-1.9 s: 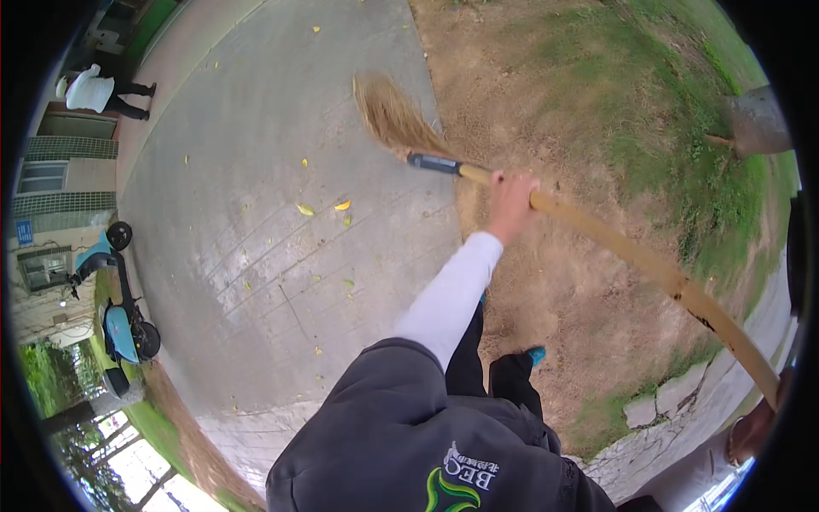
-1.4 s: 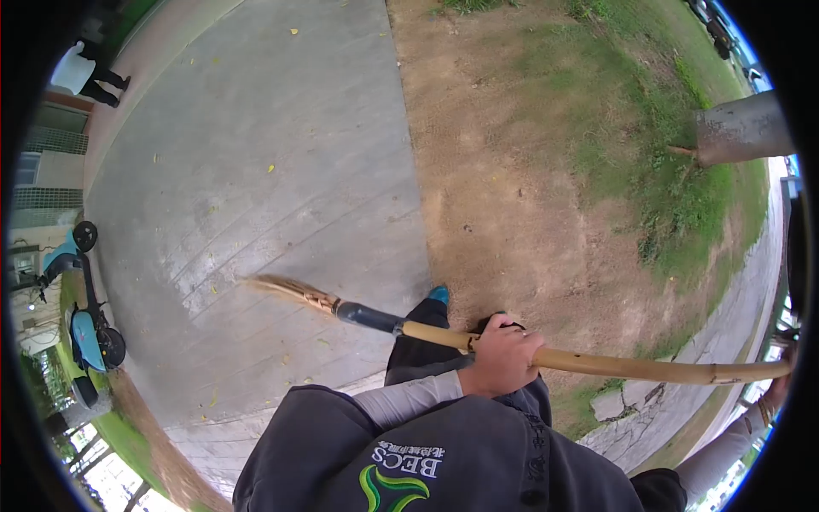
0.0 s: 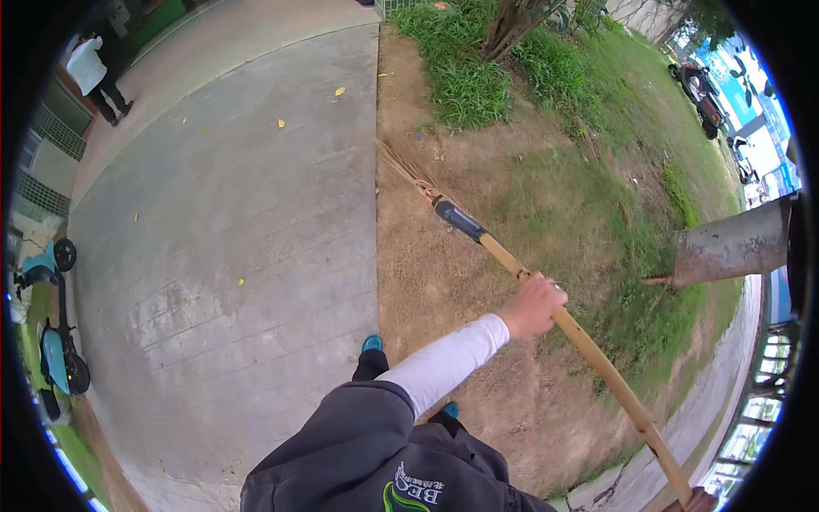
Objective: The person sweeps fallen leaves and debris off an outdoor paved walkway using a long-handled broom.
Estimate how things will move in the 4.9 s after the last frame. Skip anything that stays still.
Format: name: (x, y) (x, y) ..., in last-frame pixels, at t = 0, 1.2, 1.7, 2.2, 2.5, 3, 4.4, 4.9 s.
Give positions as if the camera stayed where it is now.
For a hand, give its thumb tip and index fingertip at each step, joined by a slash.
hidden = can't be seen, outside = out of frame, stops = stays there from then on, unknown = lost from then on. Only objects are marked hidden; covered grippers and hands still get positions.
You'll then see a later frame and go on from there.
long-handled straw broom: (527, 280) (517, 149) (470, 64) (464, 25) (455, 47) (472, 39) (481, 88) (502, 107)
left hand: (559, 312)/(551, 310) (559, 178)/(556, 171) (471, 94)/(465, 91) (467, 47)/(460, 45) (477, 43)/(468, 41) (473, 63)/(463, 59) (504, 97)/(507, 97) (530, 91)/(530, 90)

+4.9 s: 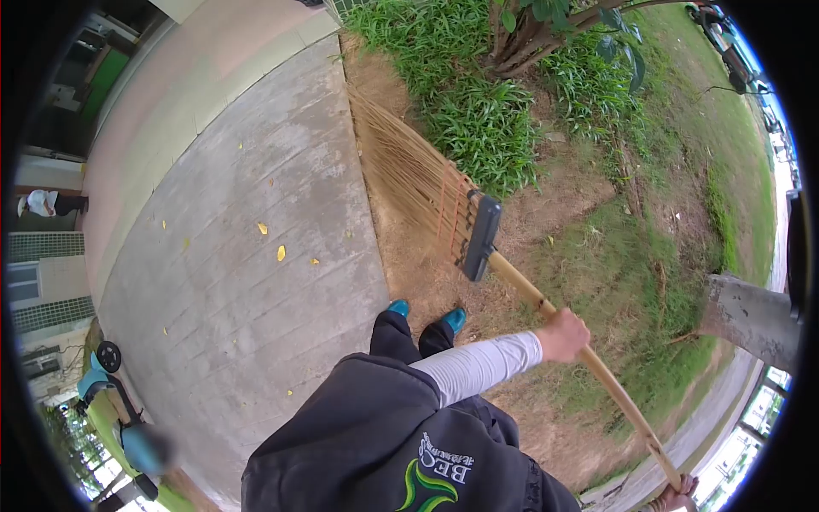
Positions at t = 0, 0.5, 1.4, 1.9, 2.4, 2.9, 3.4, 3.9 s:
long-handled straw broom: (531, 292) (513, 355) (489, 385) (432, 147) (278, 100) (277, 310) (275, 346) (349, 364)
left hand: (567, 347)/(569, 337) (575, 403)/(573, 398) (535, 391)/(531, 386) (509, 191)/(507, 170) (335, 103)/(328, 100) (312, 310)/(307, 310) (318, 321)/(309, 318) (407, 363)/(398, 359)

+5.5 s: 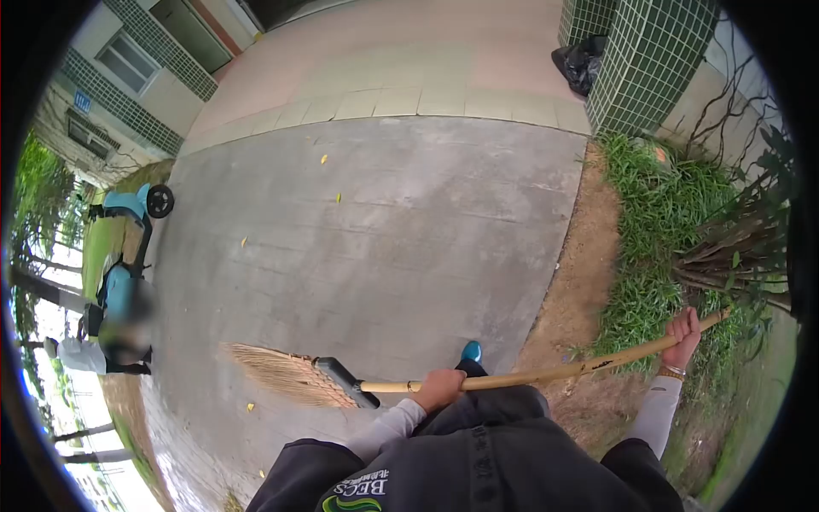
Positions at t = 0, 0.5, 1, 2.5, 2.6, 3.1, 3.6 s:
long-handled straw broom: (467, 383) (520, 234) (534, 129) (309, 68) (311, 48) (224, 92) (308, 281)
left hand: (461, 388)/(459, 382) (556, 264)/(556, 261) (564, 159)/(565, 150) (346, 77)/(344, 75) (314, 51)/(310, 51) (250, 82)/(248, 94) (336, 138)/(332, 151)
right hand: (694, 311)/(690, 310) (751, 366)/(744, 372) (740, 168)/(734, 178) unknown

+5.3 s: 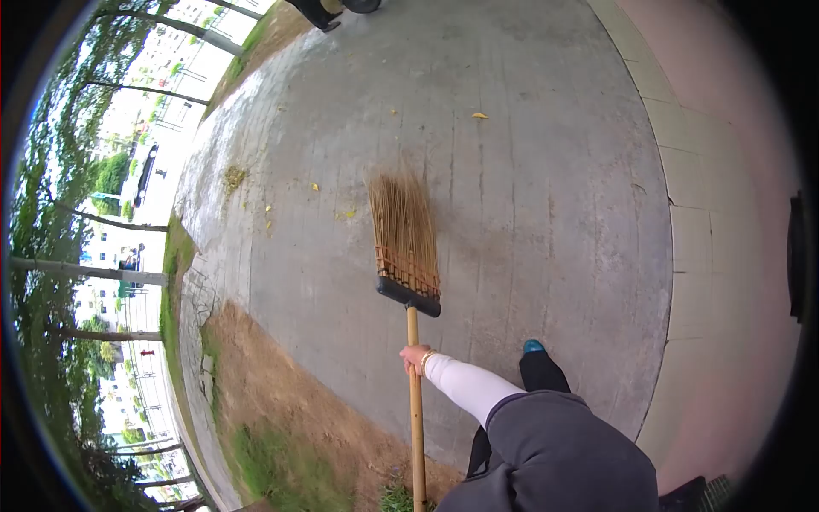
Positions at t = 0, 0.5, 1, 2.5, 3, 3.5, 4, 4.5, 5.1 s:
long-handled straw broom: (413, 352) (378, 411) (347, 459) hidden hidden hidden (415, 149) (283, 178) (153, 145)

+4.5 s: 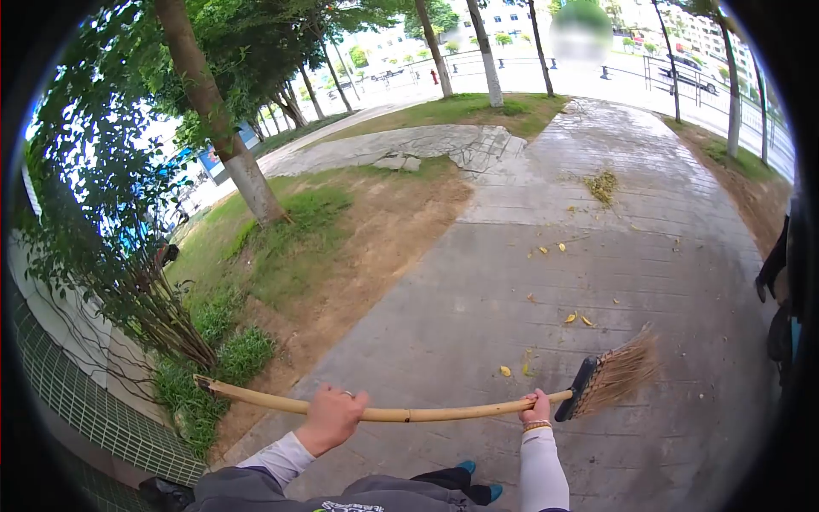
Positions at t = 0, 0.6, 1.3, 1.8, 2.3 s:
long-handled straw broom: (467, 412) (437, 299) hidden hidden hidden
left hand: (356, 413)/(353, 410) (411, 277)/(415, 280) (671, 485)/outside unknown
right hand: (537, 390)/(537, 397) (486, 350)/(517, 325) unknown

